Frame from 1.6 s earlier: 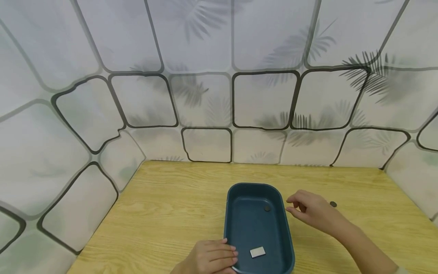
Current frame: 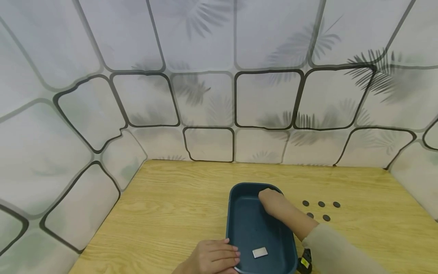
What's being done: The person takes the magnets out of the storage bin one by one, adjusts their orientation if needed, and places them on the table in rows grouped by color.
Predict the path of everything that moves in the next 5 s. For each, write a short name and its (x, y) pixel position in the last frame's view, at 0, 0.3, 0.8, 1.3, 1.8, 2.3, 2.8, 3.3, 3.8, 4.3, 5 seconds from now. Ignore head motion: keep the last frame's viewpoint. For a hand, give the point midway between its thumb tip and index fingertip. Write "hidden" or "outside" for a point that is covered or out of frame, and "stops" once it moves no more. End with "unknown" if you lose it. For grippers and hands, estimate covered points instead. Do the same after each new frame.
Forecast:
dark round magnet: hidden hidden hidden hidden hidden hidden hidden hidden hidden (248, 215) (259, 217)
right hand: (264, 203) (265, 204) (259, 212) (256, 216) (251, 220) (252, 220) (253, 219) (251, 221) (250, 219) (247, 216) (257, 218)

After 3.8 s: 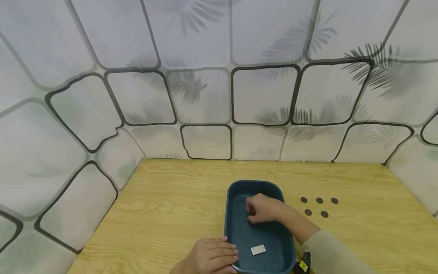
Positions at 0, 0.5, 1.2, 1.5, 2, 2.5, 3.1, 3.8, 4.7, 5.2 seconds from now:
dark round magnet: hidden (246, 212) (257, 213) (268, 212) (284, 214) (306, 213) (331, 212) (341, 208) (339, 213) (339, 214)
right hand: (249, 216) (245, 213) (256, 215) (264, 214) (280, 216) (304, 216) (326, 212) (338, 208) (336, 213) (338, 205)

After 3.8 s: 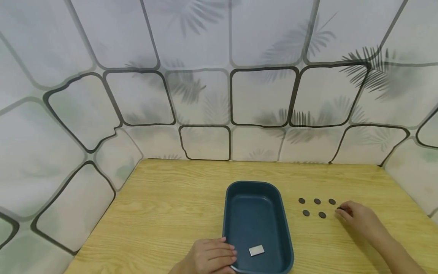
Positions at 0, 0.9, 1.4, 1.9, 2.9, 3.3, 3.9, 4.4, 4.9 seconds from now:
right hand: (336, 209) (334, 214) (336, 206) (325, 203) (289, 214) (272, 222) (257, 240) (258, 251) (256, 252)

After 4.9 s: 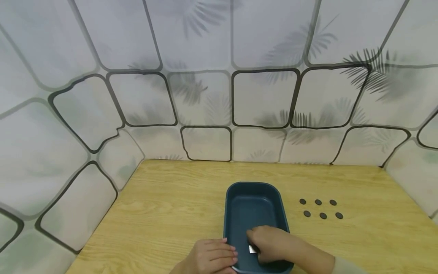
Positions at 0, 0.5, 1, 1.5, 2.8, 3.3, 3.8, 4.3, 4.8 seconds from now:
silver rectangular magnet: (255, 249) (250, 247) (250, 242) (252, 240) (261, 229) (286, 217) (311, 214) (323, 219) hidden
right hand: (257, 252) (252, 248) (248, 238) (252, 242) (263, 232) (287, 221) (311, 218) (325, 222) unknown

